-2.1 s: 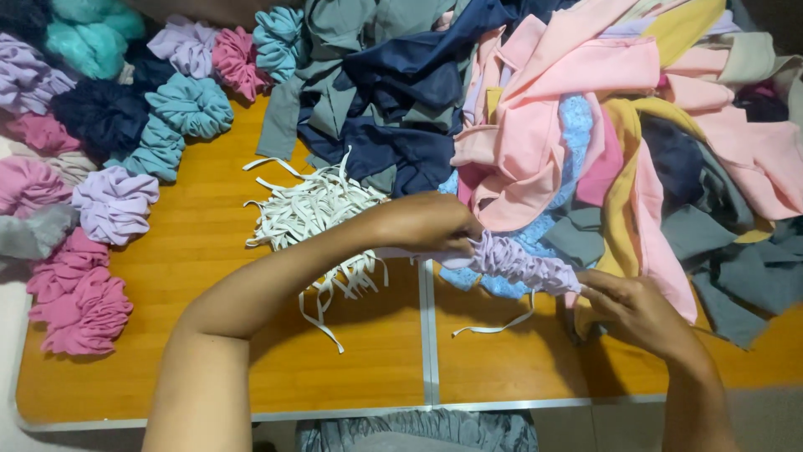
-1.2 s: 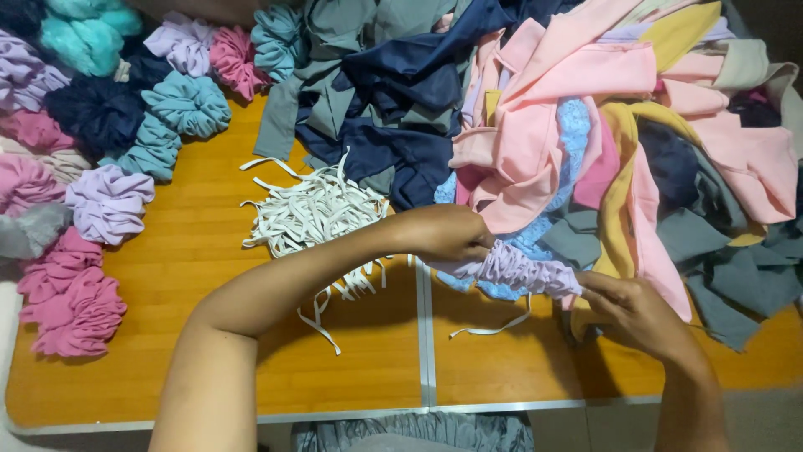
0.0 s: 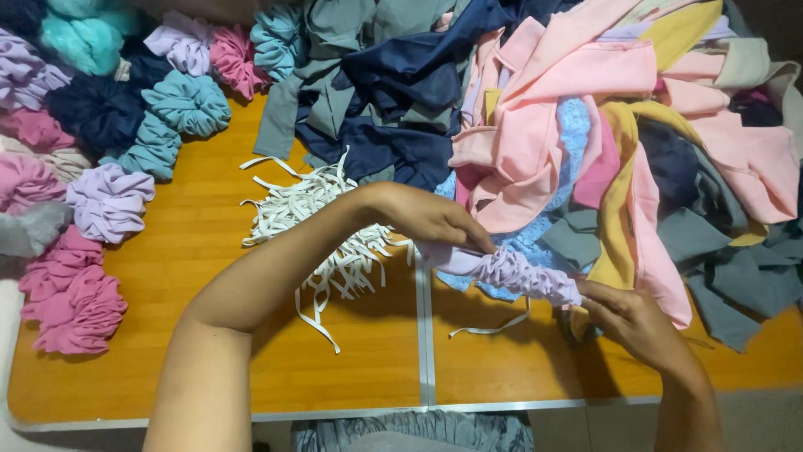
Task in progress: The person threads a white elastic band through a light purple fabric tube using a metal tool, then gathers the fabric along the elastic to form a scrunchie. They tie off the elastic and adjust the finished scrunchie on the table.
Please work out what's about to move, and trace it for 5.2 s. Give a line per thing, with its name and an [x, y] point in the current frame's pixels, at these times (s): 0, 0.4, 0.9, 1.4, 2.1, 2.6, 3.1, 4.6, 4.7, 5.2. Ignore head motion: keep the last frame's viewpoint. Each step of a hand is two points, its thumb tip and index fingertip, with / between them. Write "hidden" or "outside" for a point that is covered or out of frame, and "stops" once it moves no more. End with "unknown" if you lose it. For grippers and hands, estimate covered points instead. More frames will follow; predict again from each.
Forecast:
light purple fabric tube: [506, 270] [504, 259] [491, 239] [427, 213] [391, 184] [343, 181] [404, 225] [428, 217] [441, 245] [440, 214]
thin metal wire threading tool: hidden hidden hidden [552, 264] [552, 267] [583, 253] [536, 231] [533, 250] stops
left hand: [463, 239]/[490, 253] [455, 253]/[467, 212] [424, 219]/[435, 212] [360, 200]/[364, 191] [328, 188]/[331, 178] [306, 191]/[310, 182] [376, 218]/[381, 212] [439, 259]/[455, 205] [429, 247]/[451, 232] [293, 193]/[305, 178]
right hand: [584, 304]/[568, 288] [584, 297]/[567, 284] [571, 275]/[556, 274] [574, 275]/[555, 271] [589, 287]/[563, 267] [610, 269]/[600, 263] [534, 249]/[550, 215] [458, 266]/[455, 244] [457, 267]/[455, 248] [569, 257]/[554, 237]

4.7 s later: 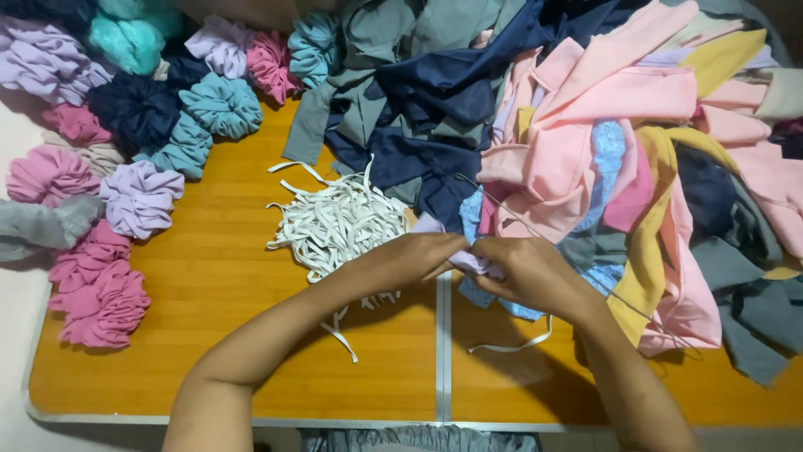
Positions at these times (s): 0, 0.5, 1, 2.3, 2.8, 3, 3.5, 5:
light purple fabric tube: [464, 257] [464, 226] [350, 213] [358, 223] [396, 234] [361, 226] [406, 243] [449, 209]
left hand: [452, 258]/[475, 244] [319, 197]/[332, 183] [441, 254]/[452, 238] [465, 266]/[468, 268] [389, 228]/[404, 222] [454, 289]/[485, 223] [402, 257]/[412, 235] [388, 246]/[401, 163]
right hand: [479, 280]/[478, 261] [593, 277]/[578, 256] [515, 278]/[510, 265] [491, 268]/[499, 263] [520, 265]/[521, 249] [472, 256]/[464, 232] [533, 268]/[528, 264] [527, 223]/[513, 188]

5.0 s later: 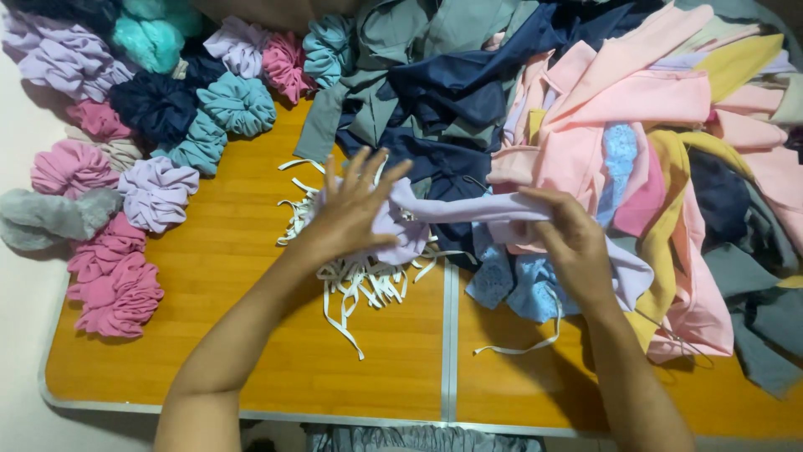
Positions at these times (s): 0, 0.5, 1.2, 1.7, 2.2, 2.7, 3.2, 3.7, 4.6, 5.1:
light purple fabric tube: [458, 210] [447, 240] [440, 240] [451, 233] [456, 246] [453, 247] [458, 248] [452, 239] [450, 241] [457, 248]
left hand: [396, 246]/[411, 163] [379, 197]/[380, 190] [432, 239]/[431, 231] [399, 250]/[398, 234] [455, 249]/[463, 229] [447, 254]/[446, 245] [434, 257]/[431, 248] [459, 251]/[443, 249] [461, 277]/[440, 232] [432, 254]/[428, 244]
right hand: [536, 225]/[522, 190] [490, 220]/[493, 209] [444, 238]/[439, 230] [475, 221]/[477, 217] [466, 248]/[469, 251] [462, 255]/[466, 243] [487, 240]/[484, 237] [466, 251]/[457, 247] [463, 245]/[462, 239] [488, 236]/[475, 212]

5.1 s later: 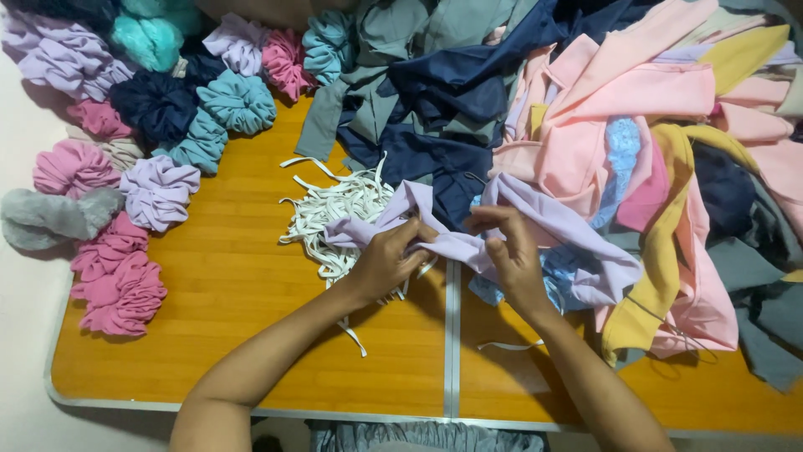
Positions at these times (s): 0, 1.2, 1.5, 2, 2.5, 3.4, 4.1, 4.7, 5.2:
light purple fabric tube: [459, 246] [419, 194] [413, 177] [418, 182] [425, 185] [425, 187] [418, 188] stops
thin metal wire threading tool: [635, 308] [596, 309] [587, 309] [534, 255] [591, 177] [608, 196] [637, 225] [574, 293] [525, 303]
left hand: [435, 252]/[431, 242] [359, 147]/[350, 131] [375, 159]/[367, 138] [517, 297]/[561, 243] [527, 272]/[551, 282] [509, 248]/[524, 245] [475, 281]/[481, 284] [470, 293]/[475, 293] [471, 330]/[476, 319]
right hand: [490, 234]/[477, 210] [609, 327]/[584, 281] [606, 313]/[582, 302] [548, 281]/[541, 266] [583, 188]/[585, 175] [614, 180]/[624, 173] [639, 220]/[653, 220] [570, 305]/[576, 277] [536, 323]/[522, 300]

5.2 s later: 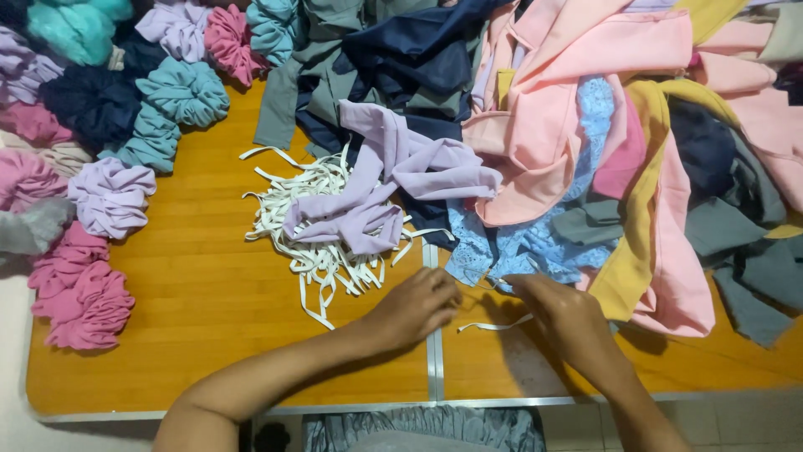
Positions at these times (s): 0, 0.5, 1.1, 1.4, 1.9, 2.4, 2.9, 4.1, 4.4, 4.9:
thin metal wire threading tool: [508, 282] [521, 279] [499, 276] [500, 288] [548, 357] [545, 303] [513, 273] [604, 269] [594, 244] [551, 271]
white elastic band: [508, 325] [465, 288] [448, 274] [452, 278] [451, 310] [449, 243] [468, 261] [549, 310] [533, 287] [463, 244]
white elastic band: [274, 148] [274, 148] [274, 148] [274, 148] [274, 148] [274, 148] [274, 148] [257, 150] [264, 147] [410, 230]
left hand: [456, 313]/[460, 302] [457, 300]/[451, 296] [436, 285]/[426, 290] [434, 287]/[427, 294] [449, 251]/[467, 253] [456, 254]/[456, 242] [468, 268]/[468, 258] [286, 175]/[316, 149] [312, 158]/[306, 158] [437, 232]/[421, 222]
right hand: [521, 302]/[506, 280] [524, 284]/[515, 272] [496, 282]/[484, 256] [486, 301]/[473, 256] [459, 353]/[433, 334] [514, 297]/[496, 277] [478, 269]/[472, 254] [577, 288]/[584, 284] [517, 246]/[548, 209] [466, 232]/[448, 183]

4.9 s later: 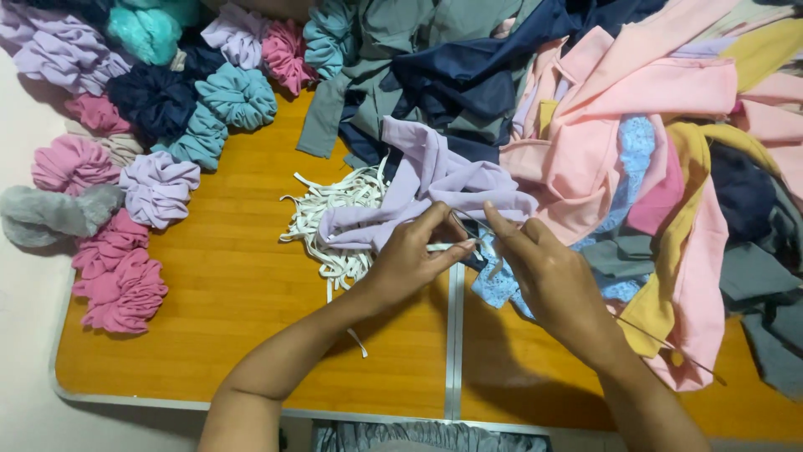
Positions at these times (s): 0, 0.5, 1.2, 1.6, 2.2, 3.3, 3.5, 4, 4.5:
thin metal wire threading tool: [583, 298] [540, 304] [535, 305] [536, 301] [529, 303] [526, 307] [519, 306] [497, 291] [499, 293]
white elastic band: [499, 264] [547, 270] [548, 271] [545, 269] [553, 283] [552, 282] [551, 282] [550, 284] [553, 290]
white elastic band: [449, 246] [462, 259] [459, 262] [456, 246] [442, 250] [437, 244] [437, 244] [436, 248] [432, 230]
left hand: [473, 250]/[458, 239] [466, 264]/[483, 242] [460, 267]/[449, 238] [440, 243]/[438, 226] [439, 250]/[454, 238] [434, 229]/[437, 238] [437, 232]/[440, 237] [436, 239]/[440, 234] [435, 223]/[435, 202]
right hand: [500, 252]/[487, 204] [483, 270]/[481, 209] [475, 269]/[473, 260] [485, 261]/[483, 252] [480, 258]/[473, 241] [472, 274]/[461, 255] [459, 245]/[463, 225] [450, 224]/[446, 220] [453, 225]/[449, 224]

